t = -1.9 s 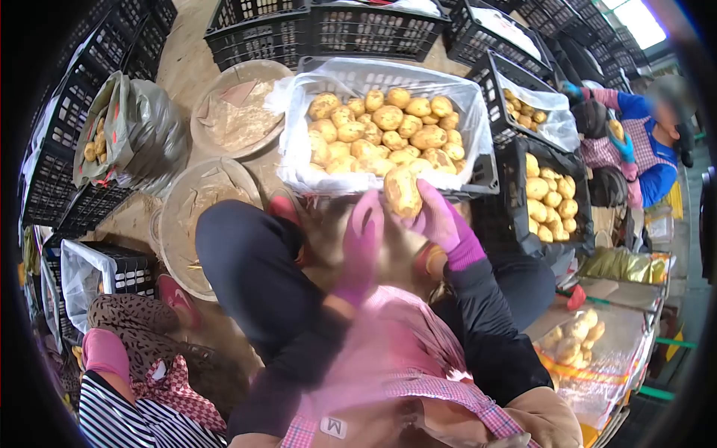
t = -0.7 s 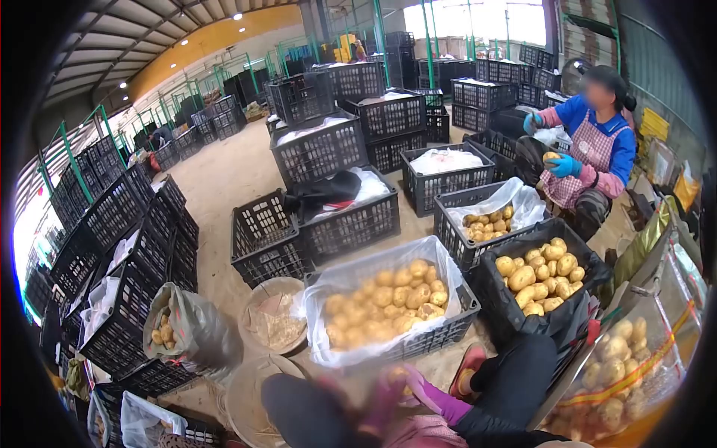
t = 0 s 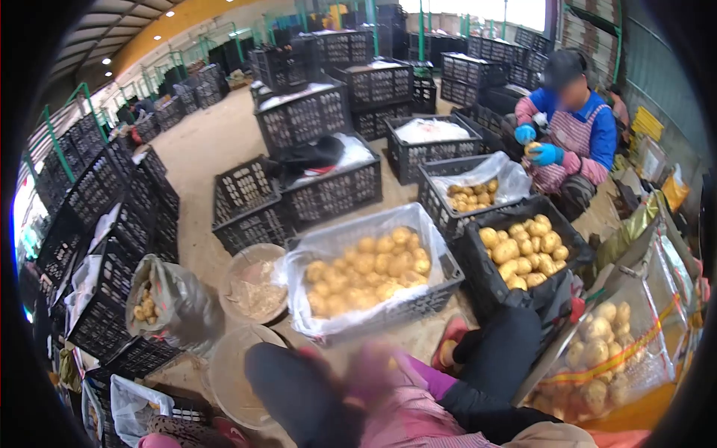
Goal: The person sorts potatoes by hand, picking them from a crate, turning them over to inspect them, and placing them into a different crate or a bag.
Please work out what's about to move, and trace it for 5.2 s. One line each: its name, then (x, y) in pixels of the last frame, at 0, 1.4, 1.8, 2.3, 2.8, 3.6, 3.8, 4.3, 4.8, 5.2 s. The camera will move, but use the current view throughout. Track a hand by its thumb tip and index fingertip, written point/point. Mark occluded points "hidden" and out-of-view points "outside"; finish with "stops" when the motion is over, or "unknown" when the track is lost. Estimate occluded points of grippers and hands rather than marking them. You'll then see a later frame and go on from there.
oval yellow potato with reddish spots: (391, 364) (389, 350) (393, 352) (394, 358) (395, 356) (394, 357) (392, 348) stops
left hand: (383, 350)/(379, 344) (376, 340)/(381, 333) (386, 344)/(386, 333) (382, 353)/(384, 343) (405, 364)/(390, 335) (409, 370)/(392, 340) (405, 361)/(382, 330) (403, 361)/(381, 331) stops
right hand: (397, 345)/(382, 345) (401, 335)/(387, 351) (405, 345)/(398, 338) (406, 353)/(397, 351) (398, 354)/(395, 348) (406, 354)/(400, 343) (401, 347)/(398, 337) (397, 345)/(399, 336) (395, 345)/(392, 337) (399, 350)/(393, 335)

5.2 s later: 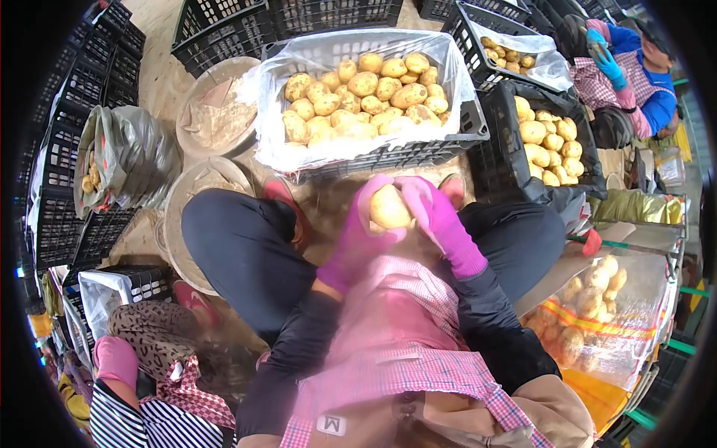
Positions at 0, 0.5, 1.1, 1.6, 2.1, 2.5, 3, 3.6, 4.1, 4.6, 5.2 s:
oval yellow potato with reddish spots: (390, 207) (389, 207) (389, 208) (395, 206) (392, 198) (466, 200) (622, 232) hidden hidden hidden hidden
small yellow potato: (326, 104) (326, 104) (326, 104) (326, 104) (326, 104) (326, 104) (326, 104) (326, 104) (326, 103) (379, 132) (395, 214)
left hand: (406, 237)/(384, 177) (404, 235)/(382, 178) (405, 236)/(384, 179) (404, 228)/(387, 176) (388, 207)/(384, 174) (415, 213)/(414, 184) (406, 220)/(408, 194) (399, 216)/(406, 199) (393, 193)/(394, 181) (366, 173)/(358, 157) (370, 202)/(368, 195)
right hand: (401, 210)/(397, 188) (397, 209)/(401, 187) (413, 201)/(403, 196) (413, 206)/(398, 191) (400, 223)/(412, 174) (462, 223)/(466, 172) (599, 237)/(644, 219) (660, 178)/(681, 169) (324, 118)/(320, 97) (404, 120)/(377, 119) (388, 226)/(392, 183)

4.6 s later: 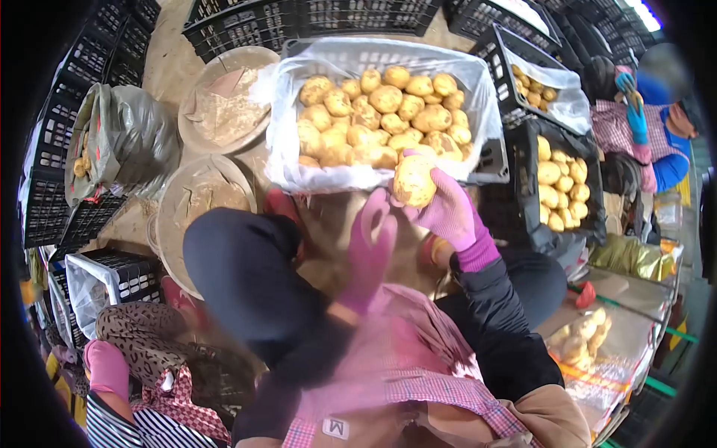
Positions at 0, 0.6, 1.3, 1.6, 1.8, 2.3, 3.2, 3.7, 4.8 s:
small yellow potato: (414, 181) (413, 263) (411, 263) (418, 257) (415, 258) (410, 262) (409, 272) (409, 272) (412, 263)
left hand: (390, 218)/(382, 197) (387, 244)/(385, 234) (380, 239)/(382, 240) (392, 246)/(393, 232) (382, 237)/(383, 229) (383, 240)/(375, 223) (404, 259)/(402, 229) (408, 270)/(400, 231) (413, 262)/(408, 229)
right hand: (439, 167)/(407, 156) (404, 274)/(415, 231) (415, 271)/(415, 237) (412, 266)/(426, 232) (424, 262)/(419, 235) (431, 253)/(402, 240) (433, 253)/(403, 250) (429, 257)/(398, 261) (401, 275)/(431, 228)

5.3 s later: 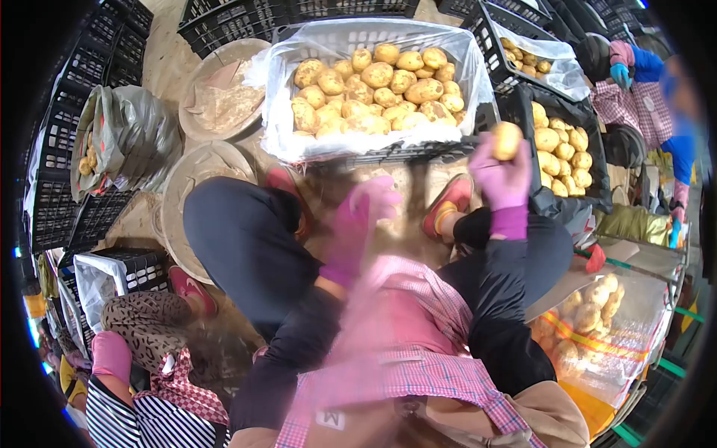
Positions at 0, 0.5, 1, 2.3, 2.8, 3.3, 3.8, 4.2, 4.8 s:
long smooth yellow potato: hidden (358, 109) (390, 122) (385, 208) (393, 206) (407, 205) (411, 210) (415, 214) (406, 216)
left hand: (383, 195)/(390, 182) (365, 173)/(377, 166) (365, 174)/(370, 160) (384, 204)/(372, 180) (396, 216)/(374, 187) (416, 230)/(398, 179) (417, 236)/(402, 180) (419, 233)/(410, 191) (385, 220)/(399, 187)
right hand: (521, 141)/(502, 132) (347, 118)/(354, 101) (408, 105)/(389, 108) (402, 208)/(411, 180) (416, 190)/(422, 162) (413, 196)/(425, 162) (432, 191)/(423, 161) (436, 181)/(416, 159) (425, 192)/(416, 157)

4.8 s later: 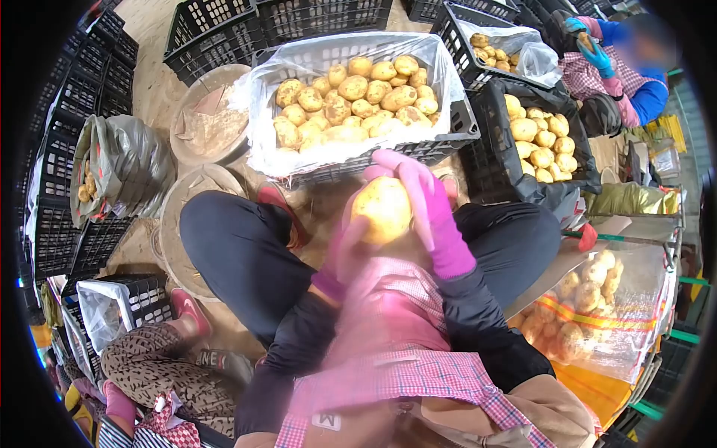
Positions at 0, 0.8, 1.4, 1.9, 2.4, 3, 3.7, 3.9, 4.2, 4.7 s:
long smooth yellow potato: (382, 211) (385, 215) (387, 215) (386, 217) (407, 211) (525, 148) hidden hidden hidden hidden
large round yellow potato: (353, 87) (353, 87) (353, 87) (353, 87) (353, 87) (353, 87) (350, 83) (357, 82) (389, 170) (384, 213)
left hand: (361, 216)/(375, 187) (368, 204)/(396, 195) (362, 198)/(396, 199) (357, 194)/(406, 205) (377, 202)/(418, 222) (389, 198)/(411, 206) (372, 179)/(388, 186) (369, 181)/(382, 181) (377, 195)/(355, 163) (374, 202)/(370, 177)
right hand: (395, 185)/(385, 155) (394, 191)/(381, 173) (412, 180)/(386, 172) (379, 219)/(388, 166) (427, 181)/(393, 185) (522, 134)/(522, 141) (346, 96)/(350, 73) (375, 72)/(353, 78) (427, 157)/(385, 159) (407, 212)/(375, 206)

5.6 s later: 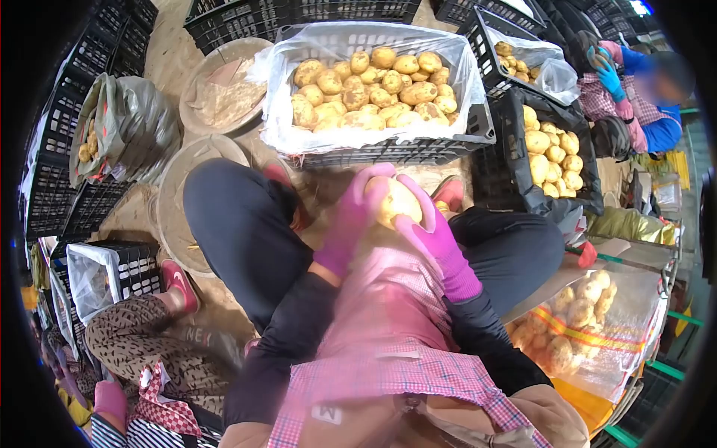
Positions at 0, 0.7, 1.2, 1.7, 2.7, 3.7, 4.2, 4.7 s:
left hand: (388, 187)/(387, 175) (368, 184)/(379, 178) (361, 183)/(376, 179) (371, 197)/(381, 181) (387, 196)/(378, 167) (399, 195)/(391, 170) (390, 191)/(385, 176) (360, 172)/(396, 178)
right hand: (397, 221)/(403, 180) (413, 217)/(412, 194) (410, 203)/(409, 182) (396, 203)/(397, 179) (408, 222)/(420, 173) (419, 204)/(419, 178) (411, 198)/(416, 175) (433, 182)/(421, 165)

